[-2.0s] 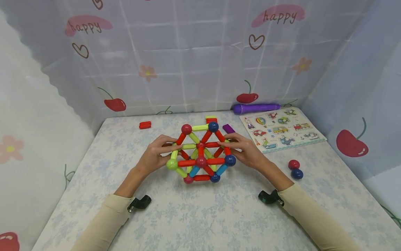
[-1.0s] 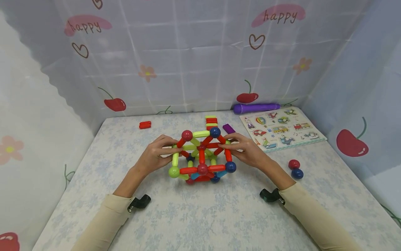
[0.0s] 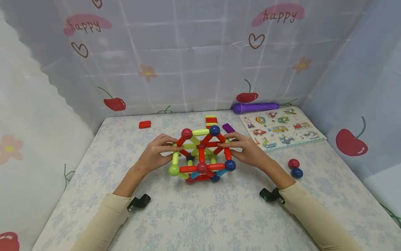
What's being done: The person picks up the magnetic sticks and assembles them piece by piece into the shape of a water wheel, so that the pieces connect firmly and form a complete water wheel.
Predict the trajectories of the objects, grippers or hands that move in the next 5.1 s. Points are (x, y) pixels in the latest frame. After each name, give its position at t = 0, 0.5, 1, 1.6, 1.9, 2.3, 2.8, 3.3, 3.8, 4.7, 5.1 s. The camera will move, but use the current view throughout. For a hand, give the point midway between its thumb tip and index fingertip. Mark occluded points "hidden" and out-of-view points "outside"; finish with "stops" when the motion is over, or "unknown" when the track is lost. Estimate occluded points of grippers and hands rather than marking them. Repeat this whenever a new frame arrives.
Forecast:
red magnetic stick: (145, 126) (145, 126) (145, 126) (146, 126) (146, 126) (146, 128) (150, 126) (163, 136) (178, 161) stops
left hand: (180, 152) (175, 151) (144, 129) (143, 127) (144, 127) (146, 129) (150, 127) (164, 139) (179, 163) (152, 120) (148, 125)

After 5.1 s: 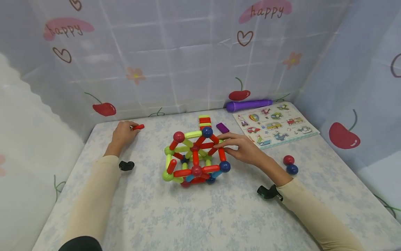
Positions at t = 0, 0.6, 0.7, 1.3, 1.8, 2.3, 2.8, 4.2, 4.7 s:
red magnetic stick: (138, 127) (143, 124) (143, 123) (150, 125) (168, 143) (183, 155) (189, 163) stops
left hand: (140, 129) (145, 125) (146, 124) (153, 128) (168, 143) (186, 156) (191, 164) (173, 171) (172, 171)
right hand: (221, 149) (221, 149) (221, 149) (221, 149) (221, 149) (221, 149) (221, 149) (287, 155) (285, 155)

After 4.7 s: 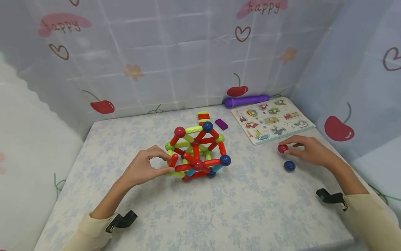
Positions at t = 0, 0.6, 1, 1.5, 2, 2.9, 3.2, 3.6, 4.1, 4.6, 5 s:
red magnetic ball: (283, 149) (193, 148) (178, 152) stops
red magnetic stick: hidden hidden hidden hidden (203, 124) (203, 124) (205, 124) (199, 125) (170, 110) (190, 131) (198, 153)
left hand: (174, 167) (174, 166) (175, 167) (175, 167) (172, 165) (195, 129) (203, 127) (202, 129) (172, 112) (186, 130) (199, 155)
right hand: (283, 149) (198, 148) (181, 152) (200, 132) (222, 135) (220, 140) stops

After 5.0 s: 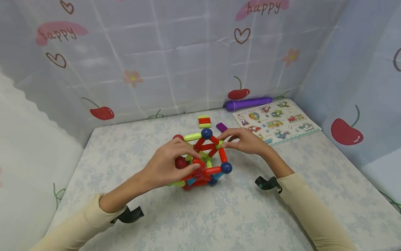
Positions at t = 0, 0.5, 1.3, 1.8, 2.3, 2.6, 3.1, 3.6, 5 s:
lime green magnetic stick: (205, 125) (205, 125) (205, 125) (205, 125) (205, 125) (203, 126) (201, 131) (215, 120) (216, 163)
left hand: (201, 164) (204, 164) (188, 165) (183, 165) stops
right hand: (221, 144) (221, 143) (222, 145) (219, 132) (211, 128) (209, 127) (210, 133) (219, 118) (221, 158)

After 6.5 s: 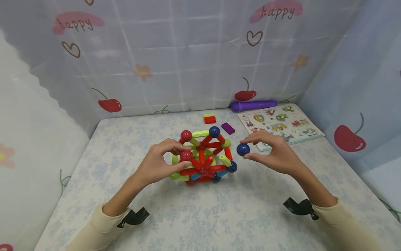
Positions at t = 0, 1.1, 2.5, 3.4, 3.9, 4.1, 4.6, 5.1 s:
dark blue magnetic ball: (243, 149) (217, 152) stops
red magnetic stick: (210, 121) (210, 121) (210, 121) (210, 121) (208, 122) (207, 122) (210, 110) (203, 130)
left hand: (191, 158) (192, 159) (214, 162) (190, 158) stops
right hand: (246, 151) (220, 153) (220, 154) (217, 119) (213, 122) (212, 123) (216, 113) (211, 132)

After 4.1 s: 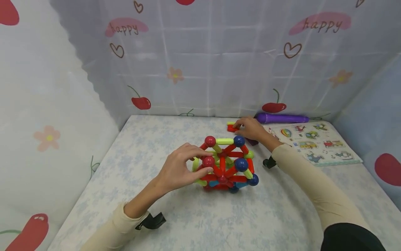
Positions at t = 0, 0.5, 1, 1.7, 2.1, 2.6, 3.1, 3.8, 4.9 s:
red magnetic stick: (232, 130) (238, 118) (233, 139) (227, 160) stops
right hand: (236, 131) (242, 121) (238, 141) (231, 163) (231, 164) (231, 165) (224, 164) (229, 151) (237, 131)

